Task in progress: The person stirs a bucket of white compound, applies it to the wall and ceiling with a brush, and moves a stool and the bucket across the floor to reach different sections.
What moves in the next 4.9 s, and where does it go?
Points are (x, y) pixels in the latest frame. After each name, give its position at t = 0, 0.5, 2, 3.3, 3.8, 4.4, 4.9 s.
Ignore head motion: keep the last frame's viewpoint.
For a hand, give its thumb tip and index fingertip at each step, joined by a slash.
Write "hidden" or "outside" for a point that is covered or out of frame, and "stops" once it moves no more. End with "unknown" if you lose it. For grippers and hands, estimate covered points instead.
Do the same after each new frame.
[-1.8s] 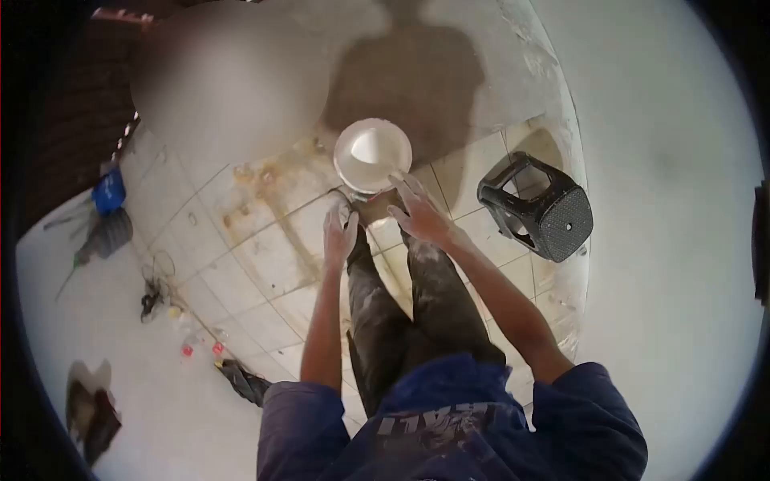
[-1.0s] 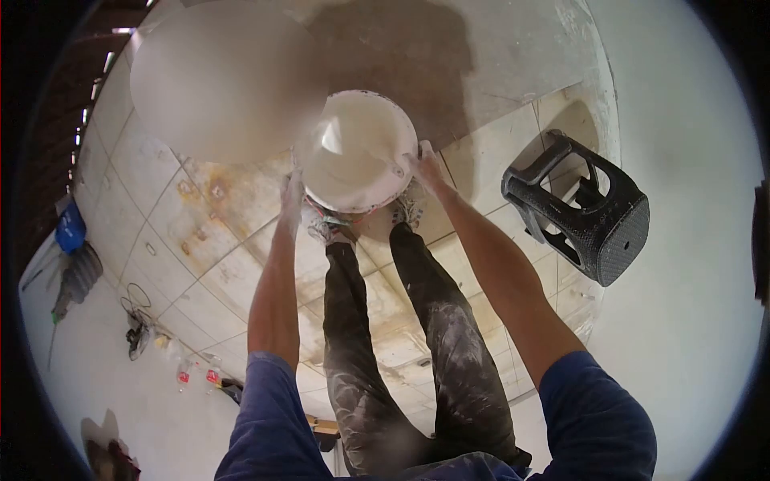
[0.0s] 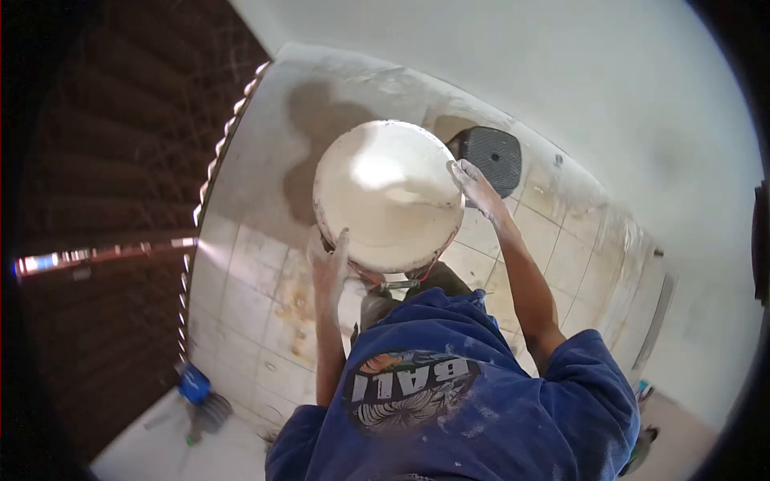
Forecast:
white bucket of compound: (389, 196) (510, 140) (502, 121) stops
paint brush: hidden hidden (514, 138) (497, 141) (503, 135) (499, 134) (524, 136)
left hand: (343, 229)/(335, 229) (472, 156)/(465, 154) (476, 133)/(470, 127) stops
right hand: (452, 163)/(451, 178) (539, 144)/(539, 148) (510, 136)/(510, 138) (493, 139)/(492, 135) (501, 136)/(500, 133) (498, 135)/(496, 134) (533, 139)/(531, 139)

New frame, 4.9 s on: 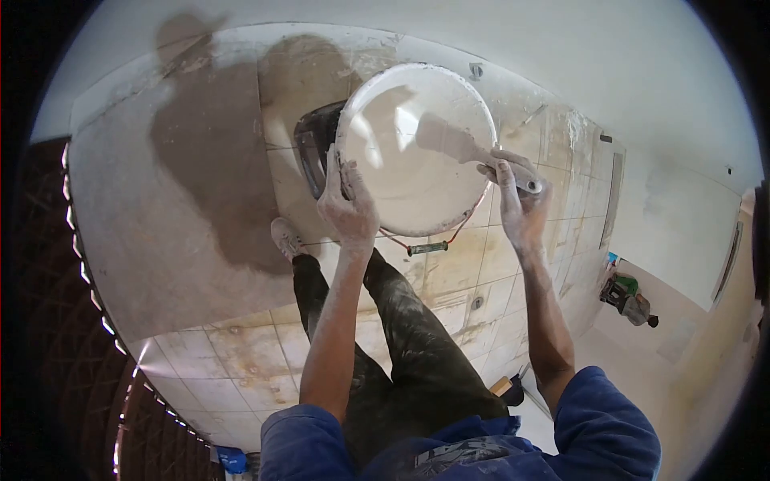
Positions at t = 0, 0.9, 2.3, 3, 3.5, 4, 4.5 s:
paint brush: (474, 152) (412, 117) (406, 133) (427, 124) (434, 134) (411, 128) (399, 137)
right hand: (500, 162)/(490, 154) (414, 137)/(400, 121) (422, 151)/(413, 142) (431, 149)/(426, 125) (444, 142)/(441, 136) (426, 131)/(424, 125) (417, 134)/(406, 135)

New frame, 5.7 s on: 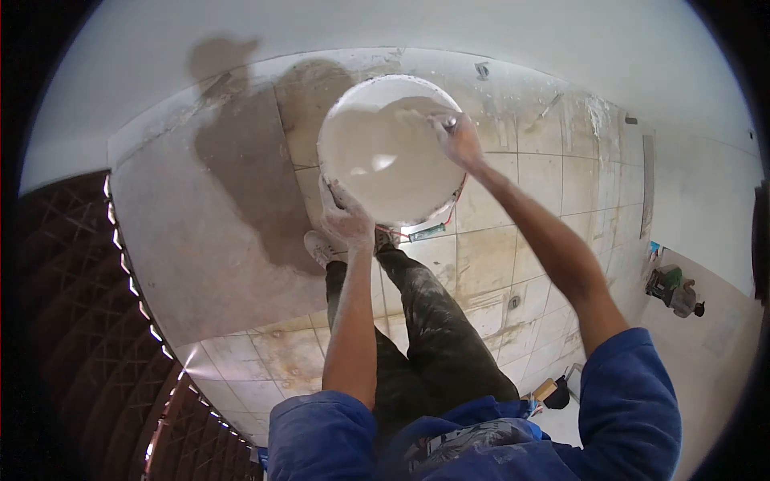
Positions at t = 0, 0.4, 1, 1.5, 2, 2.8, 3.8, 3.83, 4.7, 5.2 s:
white bucket of compound: (393, 150) (396, 151) (394, 151) (400, 151) (411, 145) (110, 380) (43, 287) (43, 282) (123, 184) (128, 181)
paint brush: (433, 119) (376, 153) (413, 168) (445, 145) (475, 127) (90, 335) hidden hidden (120, 168) (122, 171)
left hand: (334, 182)/(322, 173) (335, 182)/(325, 173) (334, 181)/(324, 170) (337, 182)/(320, 173) (341, 221)/(295, 198) (123, 458)/(98, 429) unknown
right hand: (431, 126)/(432, 126) (385, 153)/(385, 152) (422, 172)/(422, 166) (440, 145)/(452, 133) (471, 126)/(484, 108) (87, 348)/(85, 311) unknown

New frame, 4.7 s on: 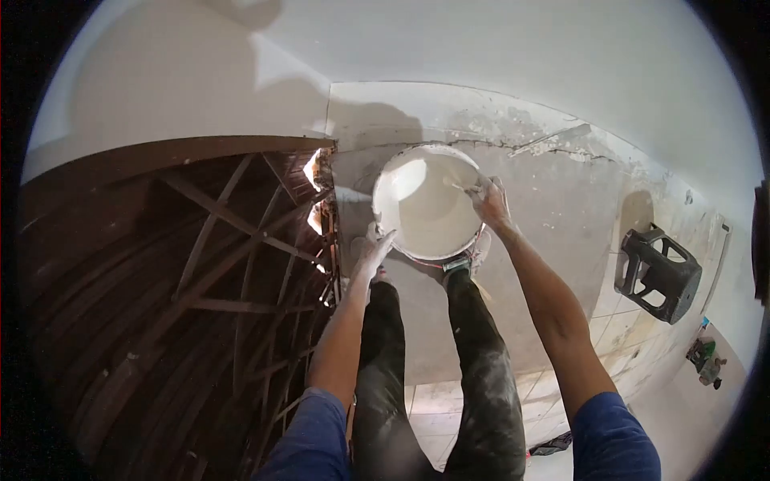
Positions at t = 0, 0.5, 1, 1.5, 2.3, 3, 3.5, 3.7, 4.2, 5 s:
paint brush: (469, 189) (468, 194) (427, 187) (421, 182) (448, 200) (457, 196) (466, 163) (401, 108) (341, 89) (337, 87)
left hand: (395, 232)/(383, 221) (393, 240)/(385, 233) (392, 300)/(389, 292) (378, 283)/(375, 273) (388, 286)/(382, 278) (406, 287)/(401, 273) (404, 270)/(398, 259) (399, 269)/(394, 259) (385, 251)/(382, 244) (387, 251)/(382, 244)
right hand: (469, 191)/(473, 177) (472, 189)/(478, 183) (432, 188)/(430, 182) (424, 186)/(425, 181) (454, 202)/(452, 202) (462, 195)/(461, 196) (492, 176)/(485, 171) (418, 114)/(415, 111) (344, 90)/(347, 89) (340, 84)/(343, 87)

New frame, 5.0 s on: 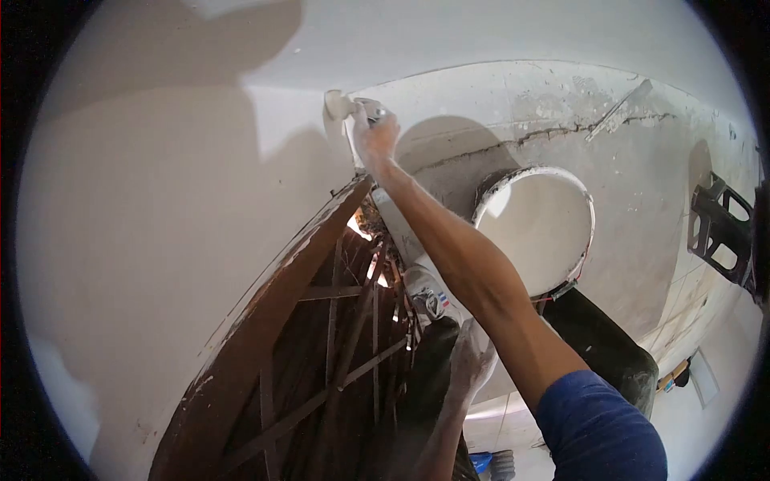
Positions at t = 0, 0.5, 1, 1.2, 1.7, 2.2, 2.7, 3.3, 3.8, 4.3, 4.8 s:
paint brush: (354, 108) (371, 110) (324, 127) (357, 108) (302, 150) (347, 144) (382, 144) (388, 180) (348, 184) (384, 154) (339, 201)
left hand: (495, 333)/(484, 318) (499, 333)/(488, 314) (491, 345)/(486, 330) (501, 335)/(492, 318) (490, 341)/(484, 323) (485, 346)/(476, 325) (496, 332)/(485, 321) (497, 347)/(487, 330) (489, 349)/(483, 332) (494, 340)/(488, 327) (501, 343)/(496, 328)
right hand: (357, 104)/(361, 105) (384, 115)/(370, 113) (328, 128)/(323, 127) (369, 116)/(360, 117) (316, 149)/(307, 146) (349, 146)/(342, 146) (387, 141)/(382, 140) (394, 190)/(382, 197) (346, 187)/(337, 183) (388, 146)/(384, 148) (348, 203)/(337, 201)

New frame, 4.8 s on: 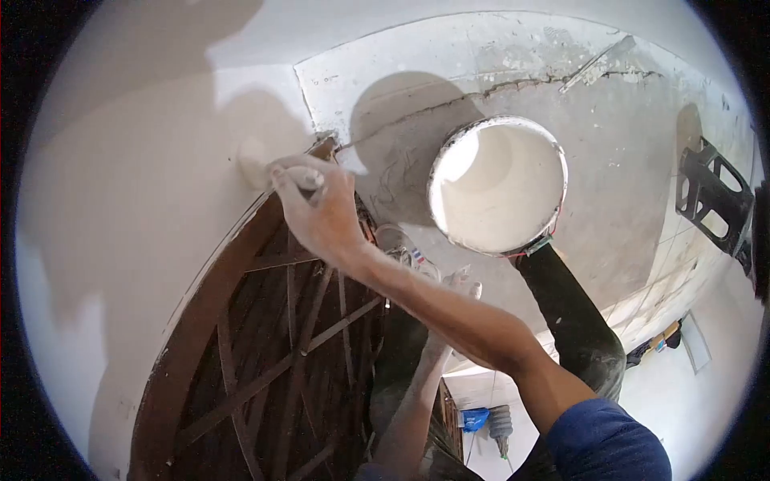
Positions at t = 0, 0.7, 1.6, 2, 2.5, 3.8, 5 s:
paint brush: (277, 172) (266, 147) (349, 72) (328, 93) (259, 71) (229, 90) (189, 87)
left hand: (473, 301)/(466, 285) (469, 300)/(460, 283) (480, 282)/(468, 263) (478, 285)/(466, 269) (474, 281)/(463, 264) (466, 282)/(452, 263) (486, 281)/(472, 260)
right hand: (284, 172)/(276, 172) (273, 152)/(267, 148) (347, 73)/(351, 64) (333, 80)/(331, 74) (256, 63)/(257, 69) (225, 85)/(223, 96) (195, 58)/(193, 73)

